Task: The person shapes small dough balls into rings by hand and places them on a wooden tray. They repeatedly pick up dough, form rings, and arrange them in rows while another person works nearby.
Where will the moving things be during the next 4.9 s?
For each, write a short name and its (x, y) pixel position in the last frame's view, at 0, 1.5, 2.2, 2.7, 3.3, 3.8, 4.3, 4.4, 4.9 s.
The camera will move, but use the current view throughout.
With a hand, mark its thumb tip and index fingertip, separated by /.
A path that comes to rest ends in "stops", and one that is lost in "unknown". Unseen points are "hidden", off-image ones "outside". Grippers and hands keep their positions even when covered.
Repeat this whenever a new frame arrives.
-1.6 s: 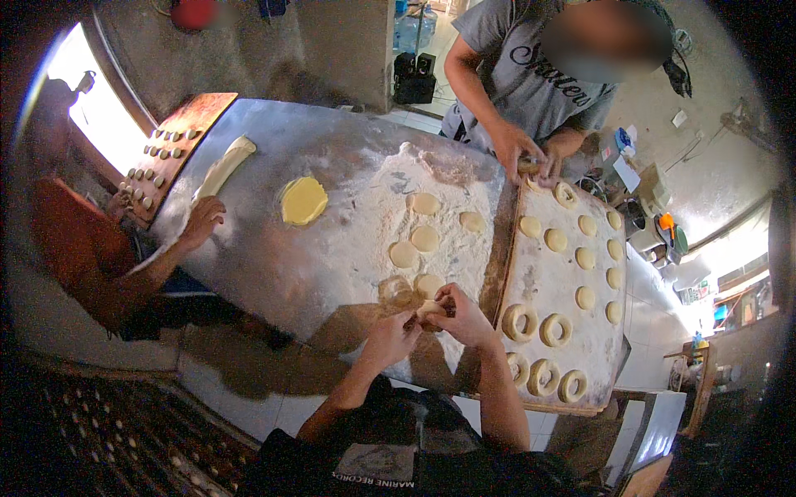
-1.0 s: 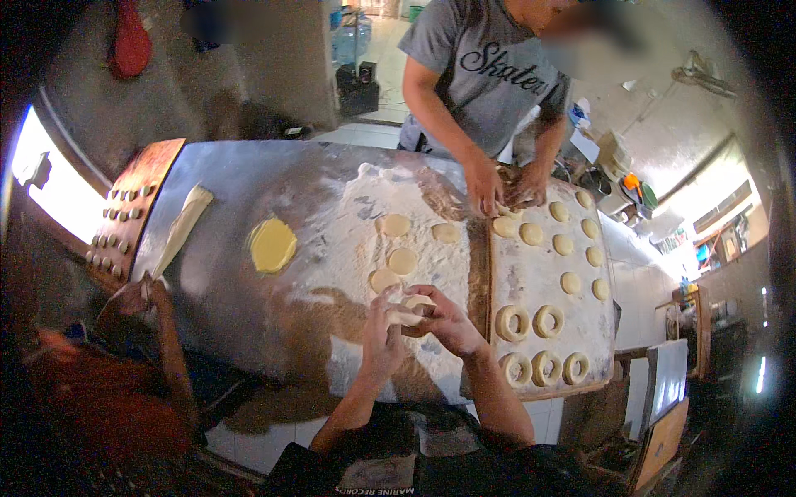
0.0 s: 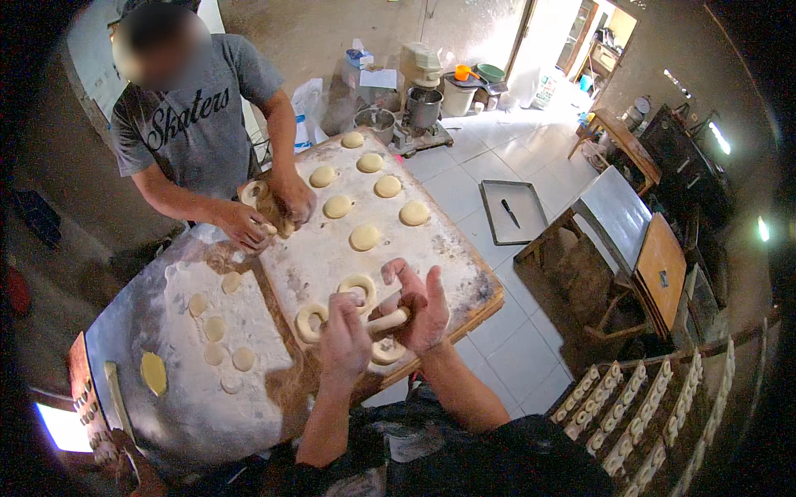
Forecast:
dough piece: (386, 322) (471, 288) stops
dough piece: (414, 214) (414, 214) (244, 310) (213, 339) (201, 360) (283, 332) (384, 291) (413, 279) (413, 265)
dough piece: (364, 237) (365, 237) (243, 359) (272, 370) stops
left hand: (354, 300)/(352, 295) (365, 235)/(343, 231) (275, 358)/(269, 350) (239, 338)/(238, 335) (229, 351)/(206, 333) (278, 322)/(277, 314) (386, 276)/(381, 271) (390, 265)/(381, 260) (391, 234)/(371, 235)
right hand: (411, 288)/(369, 271) (433, 219)/(440, 213) (253, 302)/(248, 285) (249, 332)/(240, 309) (222, 342)/(215, 319) (308, 278)/(282, 281) (397, 257)/(377, 247) (429, 237)/(391, 237) (414, 217)/(405, 220)

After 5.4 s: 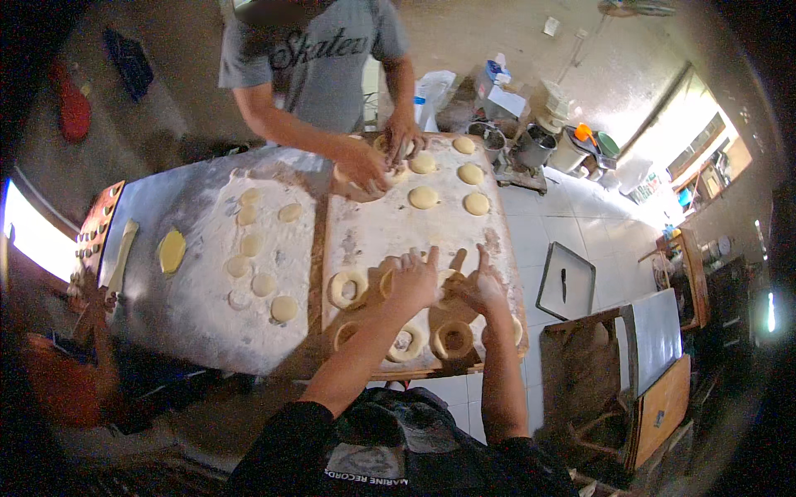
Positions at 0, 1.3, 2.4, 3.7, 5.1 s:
dough piece: (284, 308) (243, 284) (443, 286) (495, 288) (492, 289)
dough piece: (475, 203) (475, 203) (475, 203) (475, 203) (450, 237)
dough piece: (470, 174) (470, 174) (470, 174) (470, 174) (442, 177)
left hand: (437, 292)/(429, 248) (238, 287)/(230, 275) (426, 270)/(423, 264) (485, 291)/(480, 252) (433, 180)/(427, 170)
right hand: (454, 281)/(484, 247) (251, 292)/(250, 263) (451, 259)/(447, 243) (495, 286)/(518, 255) (444, 240)/(444, 224)

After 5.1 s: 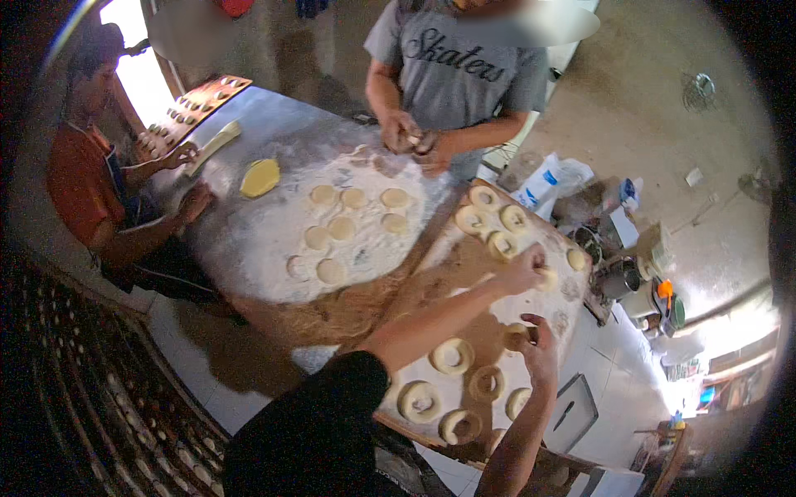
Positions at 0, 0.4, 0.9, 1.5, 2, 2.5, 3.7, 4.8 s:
dough piece: (517, 334) (381, 232) (351, 244) (331, 242) (379, 261) (453, 282) (423, 286) (423, 286)
dough piece: (545, 278) (359, 264) (337, 274) (337, 274) (337, 274) (337, 274) (331, 268) (365, 281)
left hand: (536, 275)/(535, 261) (355, 281)/(363, 267) (352, 251)/(357, 243) (337, 237)/(345, 230) (382, 249)/(389, 246) (456, 283)/(460, 271) (330, 289)/(328, 281) (369, 260)/(375, 258)
right hand: (510, 334)/(518, 317) (390, 242)/(399, 231) (365, 251)/(382, 231) (354, 229)/(354, 220) (403, 252)/(407, 236) (496, 280)/(482, 256) (352, 281)/(362, 275) (411, 272)/(390, 252)

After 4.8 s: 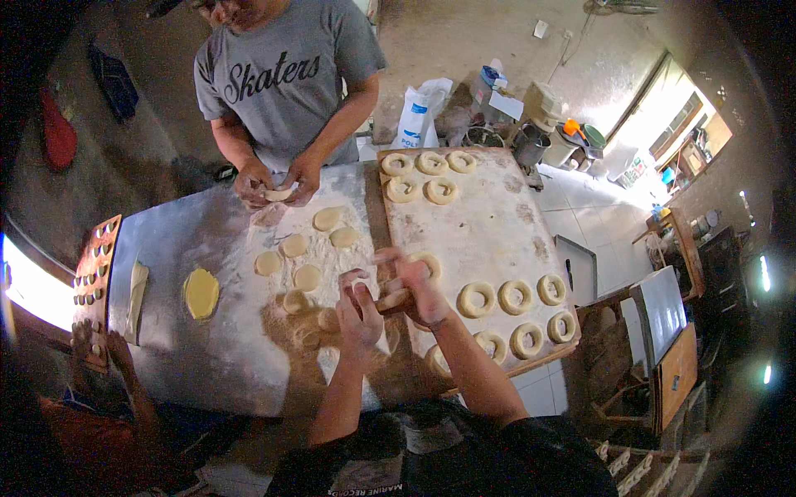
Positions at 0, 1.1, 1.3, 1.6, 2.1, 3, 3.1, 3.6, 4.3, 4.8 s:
dough piece: (392, 299) (479, 249) (464, 244) (463, 251) stops
dough piece: (328, 319) (328, 319) (328, 319) (328, 319) (328, 319) (313, 313) (326, 316) (419, 282) (519, 245) (496, 258)
left hand: (368, 283)/(368, 278) (468, 218)/(450, 202) (451, 234)/(428, 213) (456, 267)/(440, 229) (409, 274)/(389, 242) (307, 309)/(293, 289) (314, 312)/(300, 289) (400, 270)/(400, 273) (506, 232)/(496, 230) (488, 252)/(475, 221)
right hand: (416, 264)/(379, 263) (489, 205)/(470, 206) (461, 234)/(472, 209) (462, 258)/(471, 219) (433, 264)/(434, 251) (324, 311)/(315, 289) (334, 300)/(327, 284) (429, 256)/(416, 243) (542, 222)/(511, 212) (493, 253)/(508, 221)

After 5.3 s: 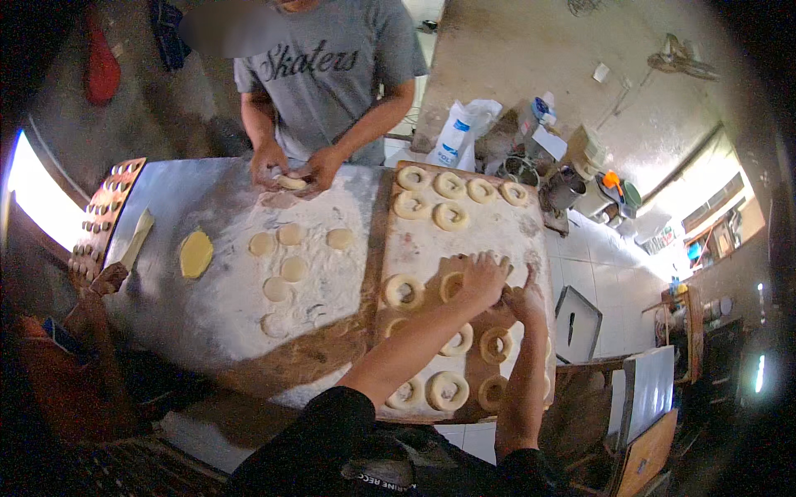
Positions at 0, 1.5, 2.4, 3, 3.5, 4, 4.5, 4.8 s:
dough piece: (507, 288) (493, 296) stops
dough piece: (274, 324) (263, 318) (426, 311) (540, 312) (529, 299) (537, 302) stops
dough piece: (294, 268) (294, 268) (294, 268) (294, 268) (294, 268) (294, 268) (287, 272) (283, 286)
left hand: (498, 281)/(502, 261) (252, 316)/(246, 293) (404, 286)/(405, 283) (542, 280)/(540, 260) (522, 305)/(524, 269) (440, 293)/(430, 265) (284, 299)/(277, 294) (281, 294)/(277, 287)
right hand: (502, 288)/(535, 261) (268, 295)/(268, 284) (424, 284)/(422, 266) (579, 283)/(560, 276) (528, 296)/(554, 279) (480, 284)/(497, 265) (295, 271)/(304, 257) (294, 291)/(302, 266)

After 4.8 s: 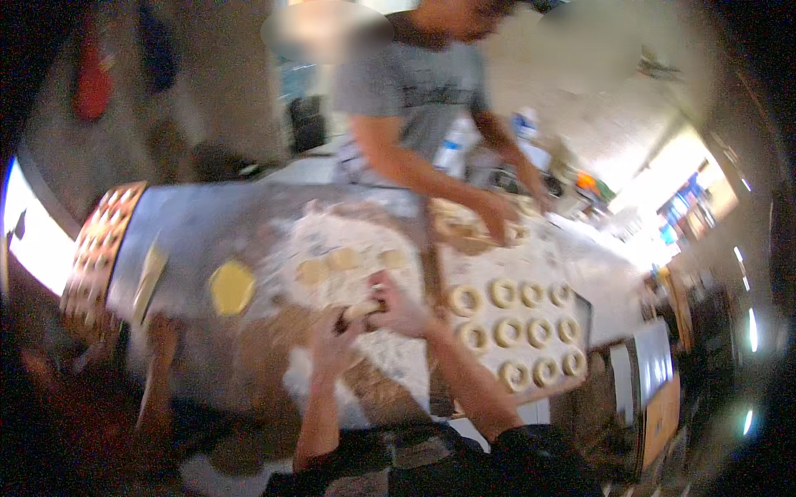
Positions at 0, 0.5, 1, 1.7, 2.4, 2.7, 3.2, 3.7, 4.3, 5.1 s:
dough piece: (361, 309) (376, 307) (466, 297) (515, 253) (494, 257) stops
dough piece: (340, 314) (340, 314) (340, 314) (340, 314) (340, 314) (340, 314) (356, 308) (371, 302) (375, 304) (497, 268)
left hand: (360, 317)/(350, 311) (363, 313)/(358, 294) (441, 282)/(444, 277) (499, 232)/(492, 227) (484, 260)/(478, 228) (427, 289)/(412, 267) (337, 336)/(319, 323) (366, 322)/(356, 312) (370, 299)/(361, 290) (485, 285)/(476, 279)
right hand: (364, 313)/(366, 288) (390, 286)/(379, 281) (483, 264)/(460, 259) (524, 222)/(502, 226) (489, 261)/(495, 233) (442, 279)/(442, 261) (318, 325)/(324, 315) (374, 315)/(384, 287) (401, 301)/(393, 281) (507, 276)/(493, 260)

